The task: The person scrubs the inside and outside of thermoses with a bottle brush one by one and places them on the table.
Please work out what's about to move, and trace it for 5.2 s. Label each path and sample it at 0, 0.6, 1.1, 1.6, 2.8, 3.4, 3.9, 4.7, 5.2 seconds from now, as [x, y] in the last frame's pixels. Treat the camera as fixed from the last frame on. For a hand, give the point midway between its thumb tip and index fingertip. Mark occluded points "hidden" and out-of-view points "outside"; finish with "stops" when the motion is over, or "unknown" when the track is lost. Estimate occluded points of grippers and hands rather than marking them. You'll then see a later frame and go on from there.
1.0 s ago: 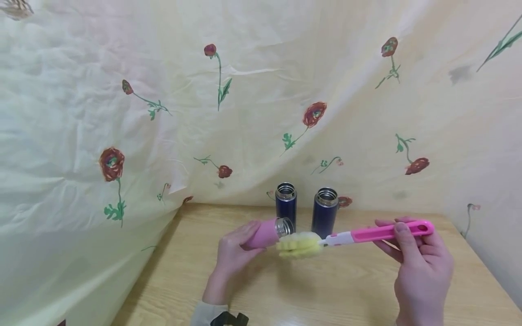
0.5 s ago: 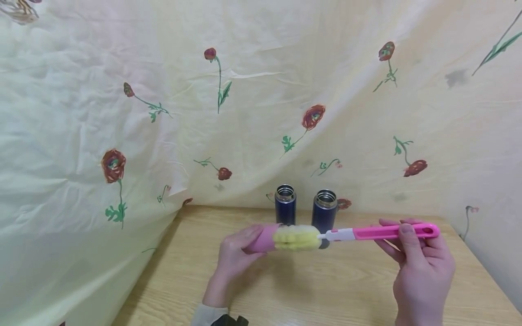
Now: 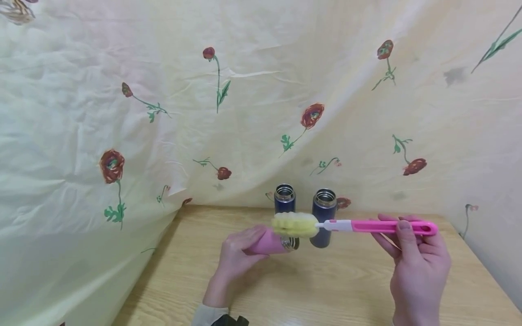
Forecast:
pink thermos: [266, 243] [267, 236] [272, 242] [281, 245] [280, 248] [280, 248] [280, 246] [271, 236] [269, 235]
bottle brush with pink handle and yellow sponge: [355, 225] [363, 219] [384, 216] hidden [347, 217] [344, 218] [343, 222] [330, 246] [329, 257]
left hand: [274, 244] [276, 239] [279, 232] [285, 233] [284, 231] [284, 231] [284, 231] [273, 225] [271, 224]
right hand: [409, 218] [420, 218] [446, 217] unknown

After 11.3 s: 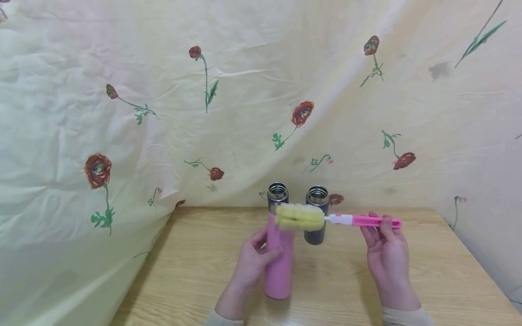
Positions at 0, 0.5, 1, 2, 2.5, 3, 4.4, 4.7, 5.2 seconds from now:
pink thermos: [280, 254] [280, 247] [271, 239] [282, 252] [283, 252] [284, 250] [280, 248] [274, 245] [269, 241]
bottle brush with pink handle and yellow sponge: [339, 219] [334, 223] [322, 243] [337, 223] hidden hidden [341, 223] [332, 232] [324, 254]
left hand: [289, 237] [283, 231] [273, 225] [285, 233] [288, 238] [288, 236] [282, 232] [274, 226] [268, 224]
right hand: [393, 216] [383, 218] [366, 221] [391, 217] unknown

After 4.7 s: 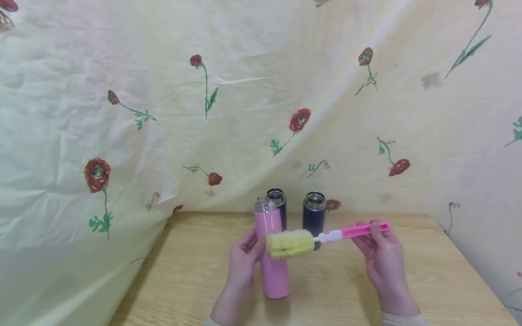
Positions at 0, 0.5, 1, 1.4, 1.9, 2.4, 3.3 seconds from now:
pink thermos: [272, 250] [267, 246] [271, 249] [278, 261] [276, 256] [279, 256] hidden
bottle brush with pink handle and yellow sponge: [329, 236] [321, 258] [329, 237] [334, 227] [339, 225] [334, 228] hidden
left hand: [272, 231] [266, 229] [271, 230] [284, 243] [285, 242] [280, 239] unknown
right hand: [379, 223] [361, 228] [377, 223] [387, 223] [393, 223] [385, 224] unknown

